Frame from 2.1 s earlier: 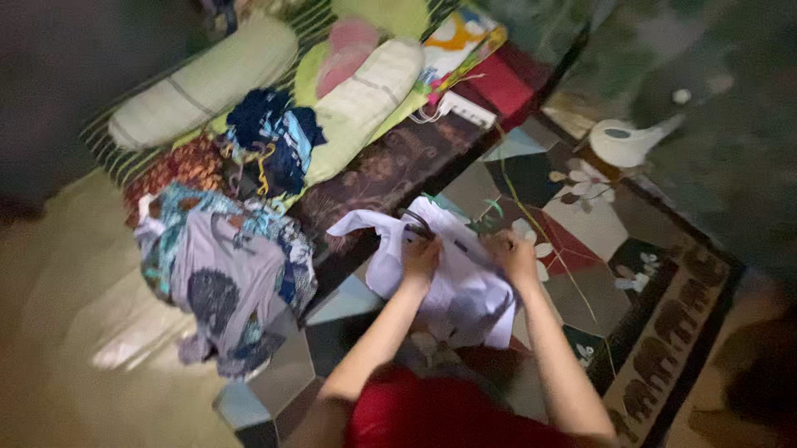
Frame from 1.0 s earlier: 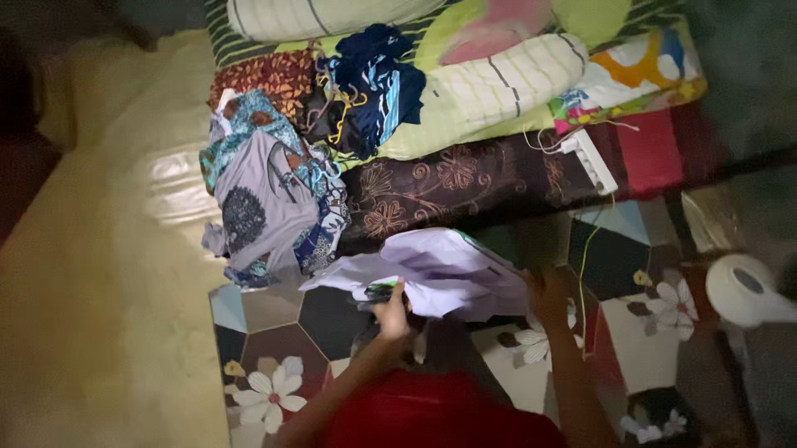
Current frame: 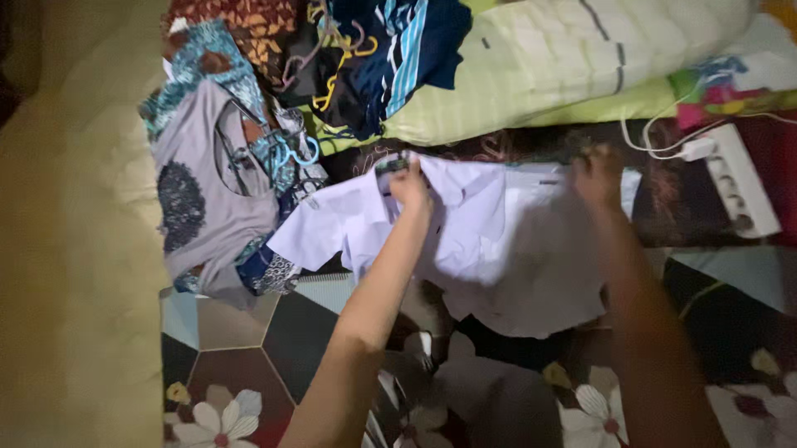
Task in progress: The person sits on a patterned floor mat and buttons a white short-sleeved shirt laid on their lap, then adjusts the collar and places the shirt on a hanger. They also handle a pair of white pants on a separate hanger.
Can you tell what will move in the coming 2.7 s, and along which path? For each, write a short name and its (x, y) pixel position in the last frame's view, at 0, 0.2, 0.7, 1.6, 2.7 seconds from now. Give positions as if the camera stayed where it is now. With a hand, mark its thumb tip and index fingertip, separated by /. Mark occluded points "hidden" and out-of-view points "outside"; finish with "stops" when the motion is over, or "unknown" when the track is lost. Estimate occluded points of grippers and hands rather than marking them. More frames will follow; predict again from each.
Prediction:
white short-sleeved shirt on black hanger: (417, 230) (410, 225) (411, 228) (407, 269) (399, 259)
white pleated pants on green hanger: (554, 249) (540, 252) (545, 259) (532, 307) (532, 307)
left hand: (416, 158)/(408, 170) (413, 147)/(412, 157) (415, 144)/(419, 153) (359, 268)/(357, 261) (408, 295)/(391, 286)
right hand: (578, 156)/(585, 158) (551, 150)/(559, 151) (533, 164)/(557, 148) (524, 256)/(545, 238) (436, 302)/(447, 293)

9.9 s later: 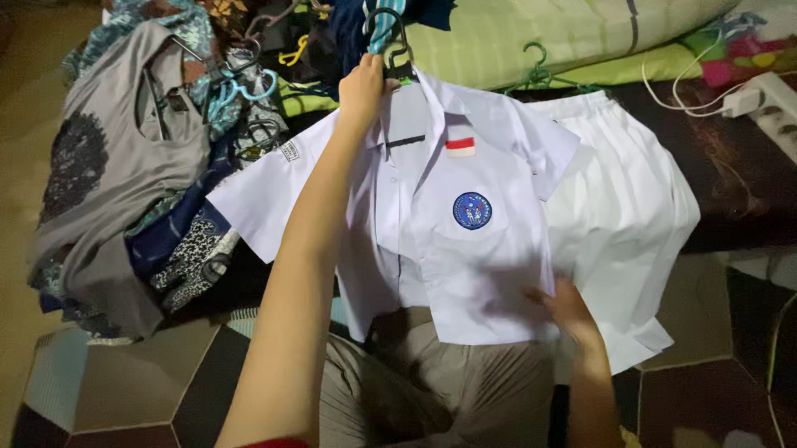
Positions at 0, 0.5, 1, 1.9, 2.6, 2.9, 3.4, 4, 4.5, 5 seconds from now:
white short-sleeved shirt on black hanger: (423, 212) (427, 218) (423, 217) (409, 222) (419, 217) (417, 216) (431, 214) (429, 215) (431, 214) (438, 213)
left hand: (397, 83)/(379, 67) (399, 89)/(381, 57) (434, 142)/(430, 119) (328, 243)/(311, 245) (321, 241)/(310, 243) (306, 240)/(301, 243) (352, 294)/(341, 284) (374, 307)/(363, 308) (386, 317)/(382, 311) (378, 317)/(386, 311)
right hand: (530, 289)/(536, 294) (536, 308)/(545, 308) (532, 278)/(539, 282) (374, 233)/(387, 237) (417, 247)/(423, 246) (424, 258)/(424, 255) (419, 316)/(427, 314) (425, 347)/(436, 350) (438, 339)/(440, 337) (430, 307)/(439, 291)

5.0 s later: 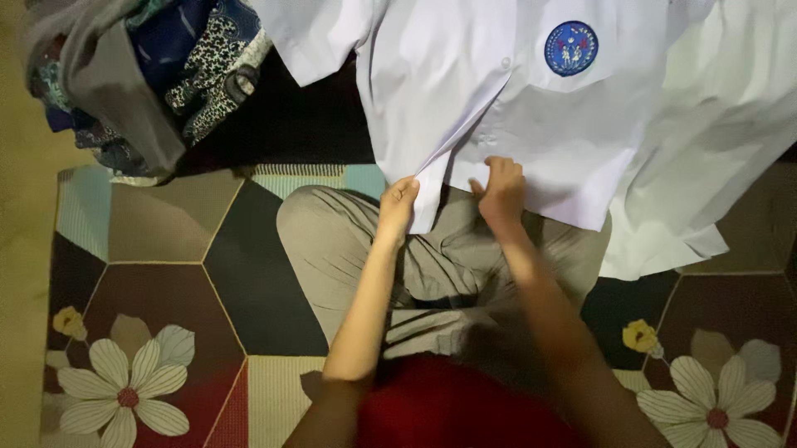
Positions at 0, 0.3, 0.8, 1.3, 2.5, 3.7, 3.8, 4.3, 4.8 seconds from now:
left hand: (416, 184)/(423, 181) (413, 186)/(420, 175) (421, 197)/(425, 170) (445, 210)/(446, 189) (479, 0)/(480, 3) (457, 8)/(463, 2) (458, 8)/(463, 2) (490, 10)/(482, 4) (487, 3)/(481, 7)
right hand: (472, 181)/(487, 163) (494, 197)/(493, 183) (481, 198)/(478, 206) (483, 196)/(472, 202) (495, 9)/(494, 4) (473, 17)/(482, 3) (472, 11)/outside (494, 9)/(495, 4) (508, 2)/(507, 2)

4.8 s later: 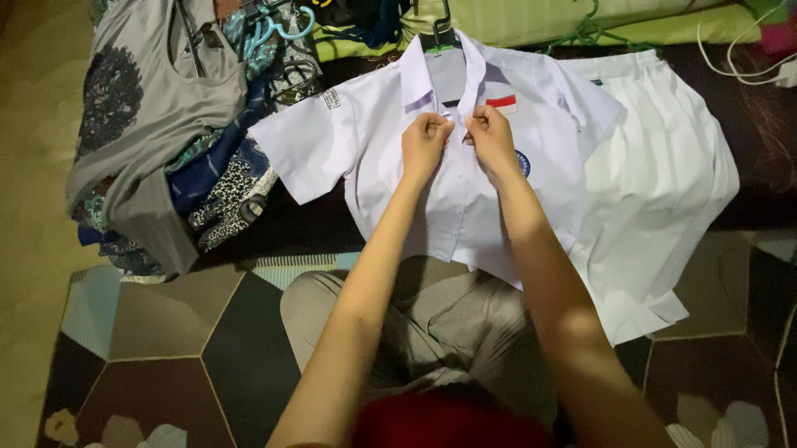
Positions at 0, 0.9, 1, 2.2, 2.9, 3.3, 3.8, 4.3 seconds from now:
left hand: (449, 125)/(445, 126) (463, 160)/(454, 150) (467, 148)/(457, 138) (490, 164)/(478, 142) (491, 255)/(479, 262) (505, 268)/(509, 260) (470, 281)/(459, 282) (447, 138)/(446, 134)
right hand: (467, 120)/(467, 119) (468, 139)/(469, 129) (480, 151)/(481, 143) (555, 254)/(568, 251) (580, 262)/(604, 256) (525, 289)/(549, 273) (532, 328)/(530, 288) (455, 139)/(473, 132)

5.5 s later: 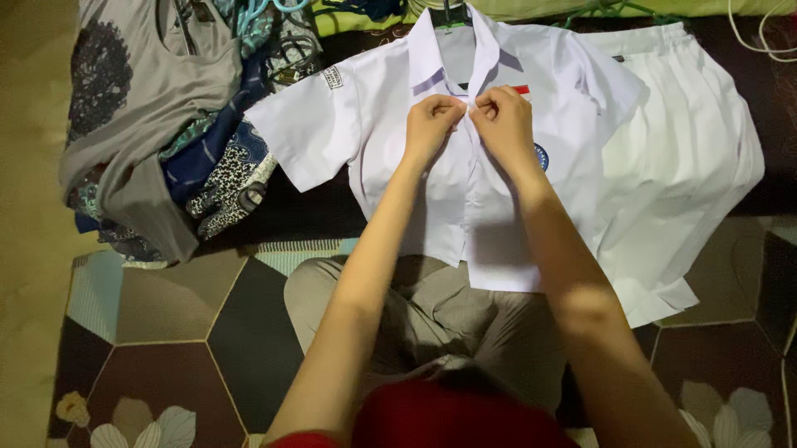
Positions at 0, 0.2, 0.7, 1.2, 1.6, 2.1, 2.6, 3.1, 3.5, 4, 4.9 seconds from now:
left hand: (462, 108)/(461, 106) (461, 104)/(462, 103) (463, 106)/(463, 105) (461, 103)/(460, 101) (463, 109)/(462, 107) (458, 108)/(457, 110) (453, 108)/(440, 97) (455, 110)/(444, 104) (459, 113)/(440, 96) (423, 96)/(420, 92) (440, 162)/(441, 158)
right hand: (474, 111)/(481, 108) (472, 114)/(477, 111) (475, 110)/(479, 106) (473, 115)/(474, 113) (475, 110)/(473, 111) (464, 115)/(470, 116) (462, 108)/(471, 113) (468, 109)/(471, 117) (469, 109)/(471, 117) (488, 118)/(491, 124) (455, 164)/(469, 161)

